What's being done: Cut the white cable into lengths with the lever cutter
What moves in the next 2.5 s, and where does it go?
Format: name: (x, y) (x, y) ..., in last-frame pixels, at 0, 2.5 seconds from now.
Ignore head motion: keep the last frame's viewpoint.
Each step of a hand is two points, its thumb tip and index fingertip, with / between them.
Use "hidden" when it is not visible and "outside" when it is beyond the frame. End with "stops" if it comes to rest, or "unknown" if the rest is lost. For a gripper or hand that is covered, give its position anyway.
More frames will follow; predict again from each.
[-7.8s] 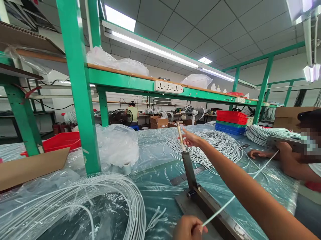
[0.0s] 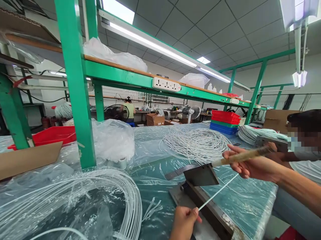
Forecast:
white cable: (202, 207) (187, 185)
cutter lever with wooden handle: (215, 164) (178, 151)
left hand: (200, 204)/(201, 224) (191, 183)/(198, 196)
right hand: (227, 146)/(226, 157) (172, 137)/(173, 132)

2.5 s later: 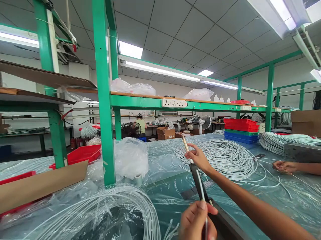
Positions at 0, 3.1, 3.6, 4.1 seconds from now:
white cable: (203, 200) hidden (229, 233) (225, 230)

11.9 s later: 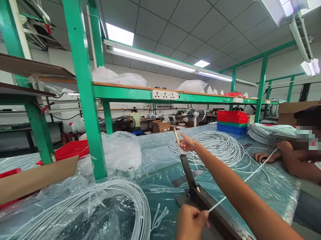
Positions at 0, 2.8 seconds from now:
white cable: (212, 209) (198, 190)
cutter lever with wooden handle: (183, 155) (224, 178)
left hand: (206, 210)/(211, 226) (196, 193)/(196, 205)
right hand: (178, 135)/(176, 144) (258, 150)/(241, 162)

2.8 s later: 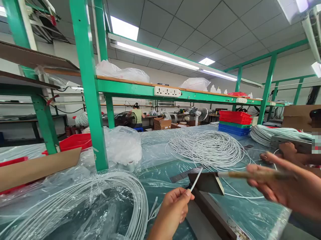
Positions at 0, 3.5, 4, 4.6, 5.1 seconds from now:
white cable: (194, 185) (188, 200) (198, 202) (212, 205) (206, 206)
cutter lever with wooden handle: (221, 175) (182, 151) stops
right hand: (256, 149)/(238, 161) (265, 145)/(268, 152) unknown

